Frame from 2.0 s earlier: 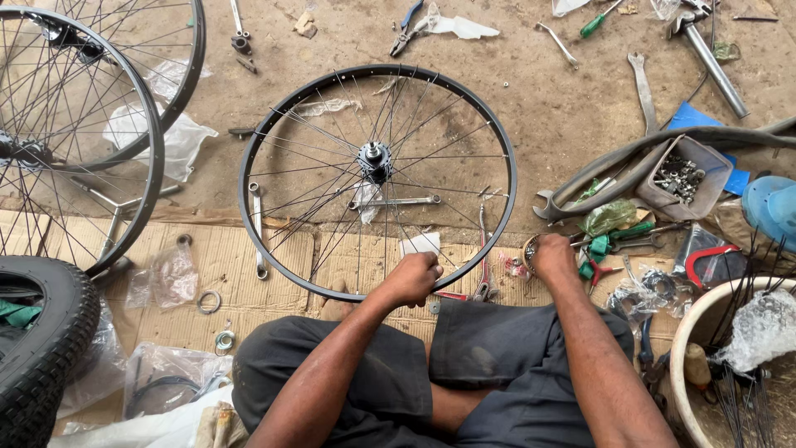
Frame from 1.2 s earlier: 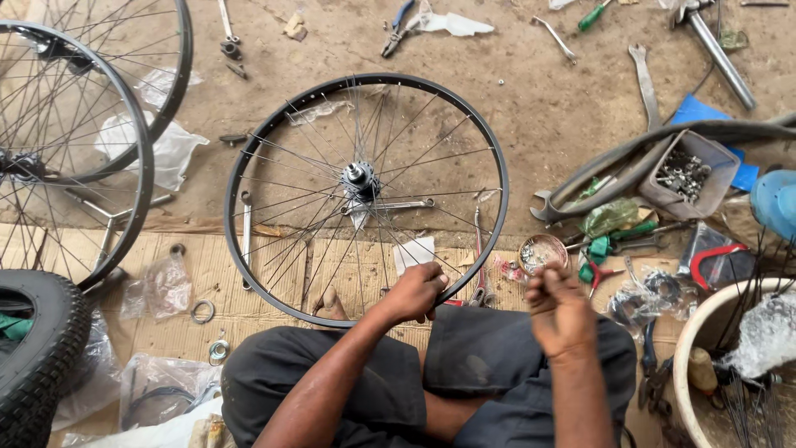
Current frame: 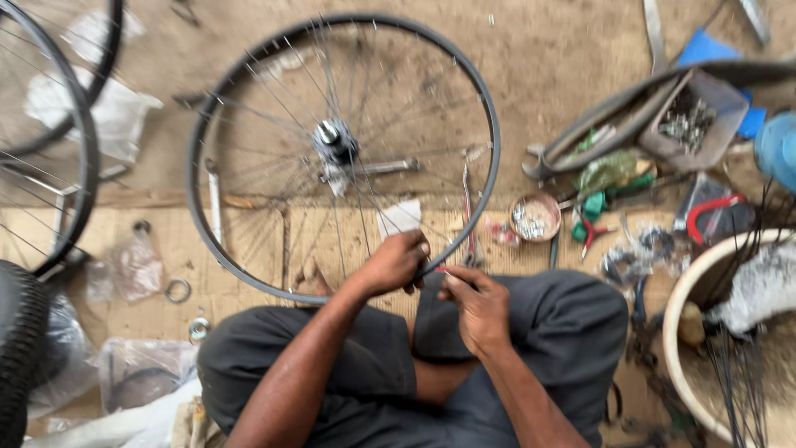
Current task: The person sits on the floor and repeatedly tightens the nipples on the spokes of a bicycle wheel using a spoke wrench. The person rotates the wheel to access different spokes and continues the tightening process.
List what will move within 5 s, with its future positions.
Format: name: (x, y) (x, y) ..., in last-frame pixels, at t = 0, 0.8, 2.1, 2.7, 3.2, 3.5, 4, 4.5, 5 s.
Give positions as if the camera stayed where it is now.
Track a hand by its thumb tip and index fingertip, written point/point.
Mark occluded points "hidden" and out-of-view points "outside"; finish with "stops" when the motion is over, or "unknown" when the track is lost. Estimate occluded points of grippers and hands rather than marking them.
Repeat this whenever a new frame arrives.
left hand: (427, 246)/(425, 256) (429, 256)/(427, 264) (432, 261)/(429, 270) (437, 256)/(429, 259) (431, 255)/(415, 265) (430, 255)/(413, 266) (424, 256)/(421, 263) (356, 283)/(347, 283) (364, 279)/(353, 281)
right hand: (450, 281)/(449, 270) (432, 274)/(438, 275) (438, 278)/(444, 274) (443, 283)/(444, 272) (434, 275)/(435, 270) (432, 272)/(432, 268) (430, 269)/(433, 268) (399, 310)/(396, 304) (410, 290)/(408, 293)

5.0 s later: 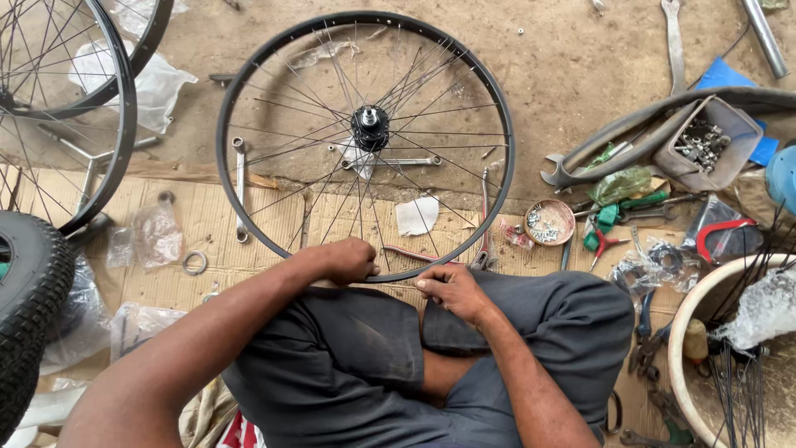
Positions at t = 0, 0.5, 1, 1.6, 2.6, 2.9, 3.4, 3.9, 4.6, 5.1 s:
left hand: (375, 270)/(364, 270) (362, 257)/(366, 252) (310, 128)/(308, 141) (327, 119)/(347, 111) (386, 200)/(380, 205) (401, 174)/(402, 184) (412, 247)/(405, 240) (428, 242)/(420, 242) stops
right hand: (419, 283)/(417, 287) (416, 284)/(415, 288) (417, 285)/(415, 289) (398, 202)/(388, 196) (412, 120)/(415, 131) (471, 188)/(469, 190) (468, 267)/(463, 259) (430, 277)/(432, 272) (427, 266)/(435, 265) (428, 262)/(439, 263)

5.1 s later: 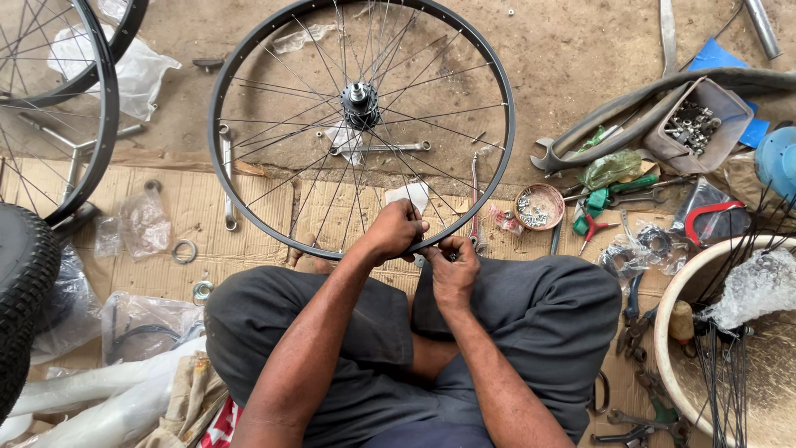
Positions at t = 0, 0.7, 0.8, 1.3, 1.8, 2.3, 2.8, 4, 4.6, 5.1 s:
black spoked bicycle wheel: (361, 127) (367, 119) (367, 118) (365, 118) (364, 118) (360, 118) (357, 120) (351, 115) stops
left hand: (427, 221)/(418, 226) (429, 236)/(422, 236) (430, 233)/(416, 234) (428, 234)/(419, 234) (431, 230)/(414, 235) (425, 232)/(414, 235) (412, 237)/(400, 241) (428, 213)/(421, 220) stops
right hand: (425, 246)/(437, 247) (431, 245)/(440, 249) (431, 245)/(439, 247) (430, 244)/(437, 245) (430, 243)/(436, 243) (428, 245)/(432, 243) (460, 234)/(455, 232) (436, 238)/(432, 229) (422, 233)/(425, 231) (423, 231)/(433, 230)

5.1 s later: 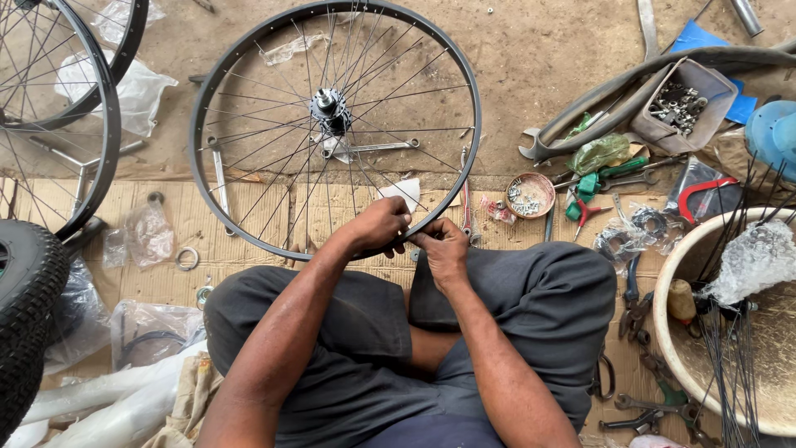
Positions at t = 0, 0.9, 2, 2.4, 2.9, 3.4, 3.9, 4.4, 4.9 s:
black spoked bicycle wheel: (335, 129) (339, 131) (340, 132) (340, 130) (346, 128) (349, 130) (348, 132) (337, 145) (343, 150)
left hand: (411, 215)/(409, 224) (415, 220)/(404, 228) (418, 220)/(407, 232) (417, 222)/(411, 232) (376, 254)/(369, 257) (376, 254)/(362, 257) (369, 250)/(358, 253) (372, 161)/(378, 169) (358, 156)/(366, 163)
right hand: (412, 233)/(422, 232) (415, 238)/(420, 234) (416, 239)/(421, 235) (416, 240)/(420, 236) (429, 233)/(432, 224) (422, 237)/(424, 228) (420, 236)/(417, 232) (380, 107)/(373, 109) (374, 142)/(364, 147)

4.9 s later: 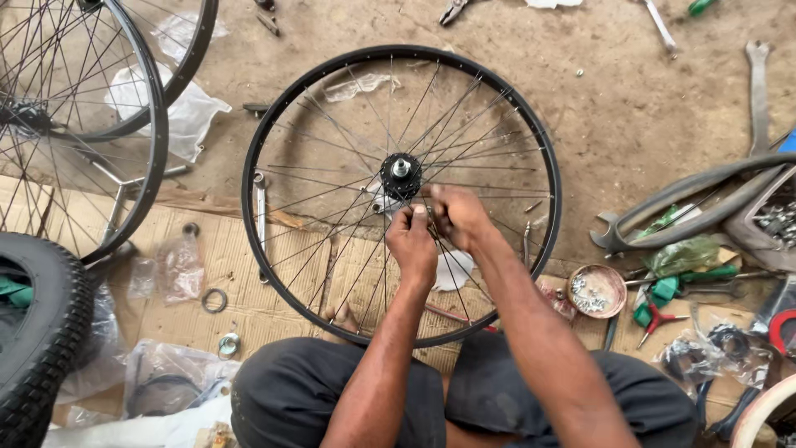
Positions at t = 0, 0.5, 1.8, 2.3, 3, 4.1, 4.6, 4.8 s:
black spoked bicycle wheel: (402, 193) (398, 187) (400, 185) (388, 188) (407, 184) (408, 183) (412, 176) (410, 177)
left hand: (418, 203)/(426, 211) (408, 204)/(417, 207) (418, 204)/(422, 200) (433, 204)/(423, 198) (460, 299)/(453, 297) (472, 281)/(463, 283) (467, 297)/(457, 281) (469, 297)/(458, 295)
right hand: (435, 188)/(424, 191) (431, 161)/(429, 171) (429, 158)/(432, 169) (452, 315)/(460, 281) (502, 324)/(495, 315) (468, 306)/(477, 308) stops

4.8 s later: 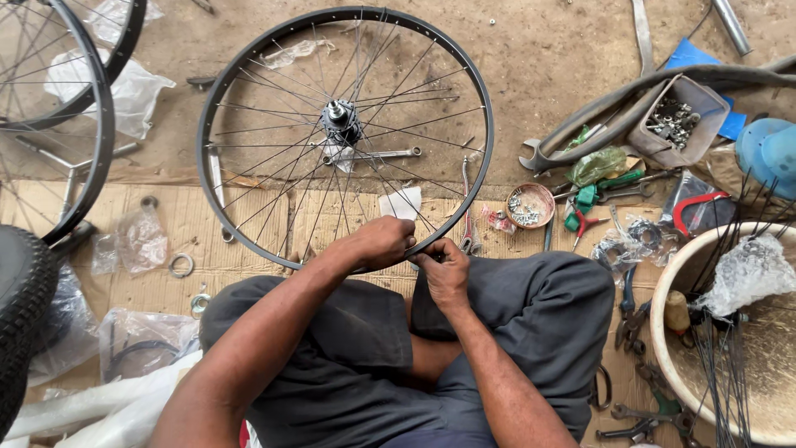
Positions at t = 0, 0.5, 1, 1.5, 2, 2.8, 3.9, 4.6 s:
black spoked bicycle wheel: (345, 137) (342, 137) (345, 141) (346, 140) (344, 141) (331, 152) (339, 143) (338, 140)
left hand: (411, 241)/(403, 243) (414, 244)/(409, 244) (415, 242)/(404, 246) (415, 244)/(402, 247) (412, 241)/(402, 246) (361, 250)/(356, 261) (414, 234)/(410, 247) (412, 232)/(409, 244)
right hand: (417, 254)/(425, 255) (417, 256)/(423, 256) (417, 257)/(421, 255) (416, 255)/(420, 254) (414, 259)/(418, 256) (450, 247)/(441, 240) (420, 252)/(424, 250) (414, 249)/(418, 248)

